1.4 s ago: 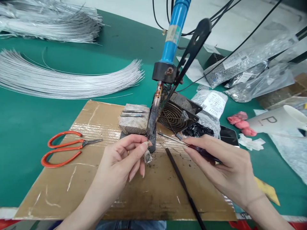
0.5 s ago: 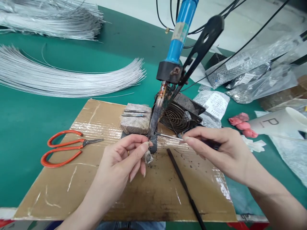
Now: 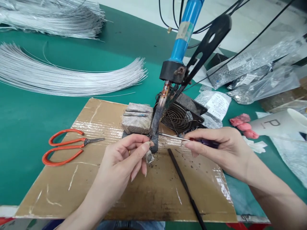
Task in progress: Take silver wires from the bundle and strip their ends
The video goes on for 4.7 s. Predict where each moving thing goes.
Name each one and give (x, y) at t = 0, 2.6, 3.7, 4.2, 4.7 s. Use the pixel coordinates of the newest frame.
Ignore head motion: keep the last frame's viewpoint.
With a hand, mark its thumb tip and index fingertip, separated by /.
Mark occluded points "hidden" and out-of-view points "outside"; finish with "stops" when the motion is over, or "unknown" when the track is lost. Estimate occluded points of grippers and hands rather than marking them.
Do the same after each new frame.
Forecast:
flat metal file: (186, 186) (182, 179) (147, 212) (147, 219) hidden
soldering iron tip with taped end: (150, 150) outside (136, 219) stops
blue-handled screwdriver: (189, 140) (289, 191) stops
left hand: (153, 143)/(151, 144) outside outside (132, 225)/outside outside
right hand: (182, 145)/(183, 147) (193, 203)/(192, 206) outside/(155, 226) outside unknown

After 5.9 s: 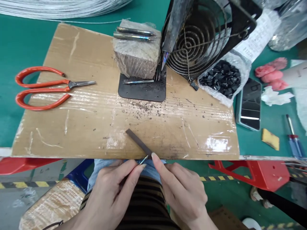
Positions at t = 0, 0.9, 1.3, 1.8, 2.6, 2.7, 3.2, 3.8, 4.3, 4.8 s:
flat metal file: (144, 147) (152, 161) (153, 161) (151, 160) (149, 155) (144, 147) (151, 160) (146, 151) (146, 150) (154, 167)

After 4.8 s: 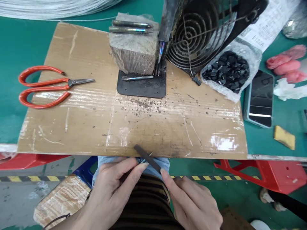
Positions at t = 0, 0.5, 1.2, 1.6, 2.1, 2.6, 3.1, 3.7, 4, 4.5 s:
flat metal file: (153, 164) (149, 156) (154, 164) (155, 163) (151, 154) (143, 143) (144, 143) (153, 161) (150, 154) (152, 159)
left hand: (142, 163)/(130, 185) (140, 163)/(134, 183) (139, 163)/(134, 184) (139, 164)/(135, 182) (140, 164)/(135, 184) (139, 165)/(140, 187) (138, 162)/(139, 183) (137, 160)/(132, 186) (138, 159)/(132, 185) (140, 159)/(133, 184)
right hand: (172, 177)/(161, 165) (171, 176)/(160, 164) (174, 180)/(163, 167) (174, 179)/(162, 166) (171, 175)/(161, 164) (166, 167)/(155, 154) (168, 170)/(158, 158) (173, 177)/(162, 164) (170, 172)/(159, 161) (171, 174)/(160, 163)

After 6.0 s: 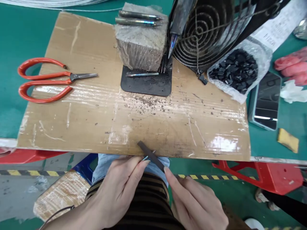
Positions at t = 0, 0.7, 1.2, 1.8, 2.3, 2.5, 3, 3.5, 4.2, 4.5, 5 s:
flat metal file: (157, 162) (154, 159) (154, 154) (150, 155) (156, 159) (150, 147) (156, 158) (151, 148) (154, 146) (137, 170) (155, 159)
left hand: (143, 160)/(138, 182) (143, 160)/(137, 181) (142, 163)/(139, 178) (142, 162)/(140, 177) (142, 162)/(141, 177) (142, 162)/(140, 179) (145, 160)/(134, 182) (144, 159)/(132, 187) (143, 160)/(138, 178) (142, 161)/(140, 177) (142, 160)/(137, 181)
right hand: (175, 176)/(165, 164) (173, 176)/(164, 163) (173, 173)/(164, 161) (173, 175)/(163, 161) (175, 175)/(165, 164) (173, 173)/(163, 161) (175, 173)/(164, 161) (175, 172)/(166, 160) (169, 168)/(162, 155) (165, 182)/(154, 173) (178, 182)/(169, 168)

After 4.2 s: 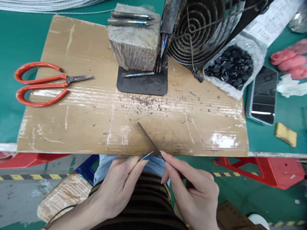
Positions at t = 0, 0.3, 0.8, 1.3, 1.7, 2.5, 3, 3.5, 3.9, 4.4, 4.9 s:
flat metal file: (153, 145) (137, 169) (155, 158) (154, 158) (153, 155) (151, 149) (153, 150) (166, 147) (160, 151) (133, 176) (151, 152)
left hand: (142, 159)/(138, 178) (142, 160)/(140, 177) (142, 159)/(137, 180) (142, 160)/(141, 178) (142, 161)/(144, 177) (142, 158)/(134, 182) (142, 158)/(132, 183) (141, 160)/(137, 180) (141, 160)/(137, 177) (141, 162)/(140, 176) (141, 160)/(138, 178)
right hand: (168, 167)/(160, 154) (165, 180)/(154, 172) (178, 180)/(168, 167) (173, 174)/(162, 162) (174, 174)/(164, 162) (174, 173)/(164, 162) (175, 170)/(166, 160) (178, 164)/(175, 154) (171, 169)/(167, 158) (165, 191)/(153, 185) (174, 174)/(168, 163)

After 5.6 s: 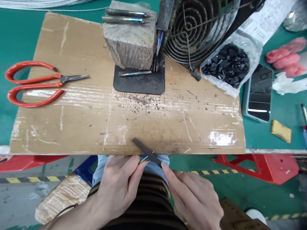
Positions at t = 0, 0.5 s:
flat metal file: (153, 157) (147, 146)

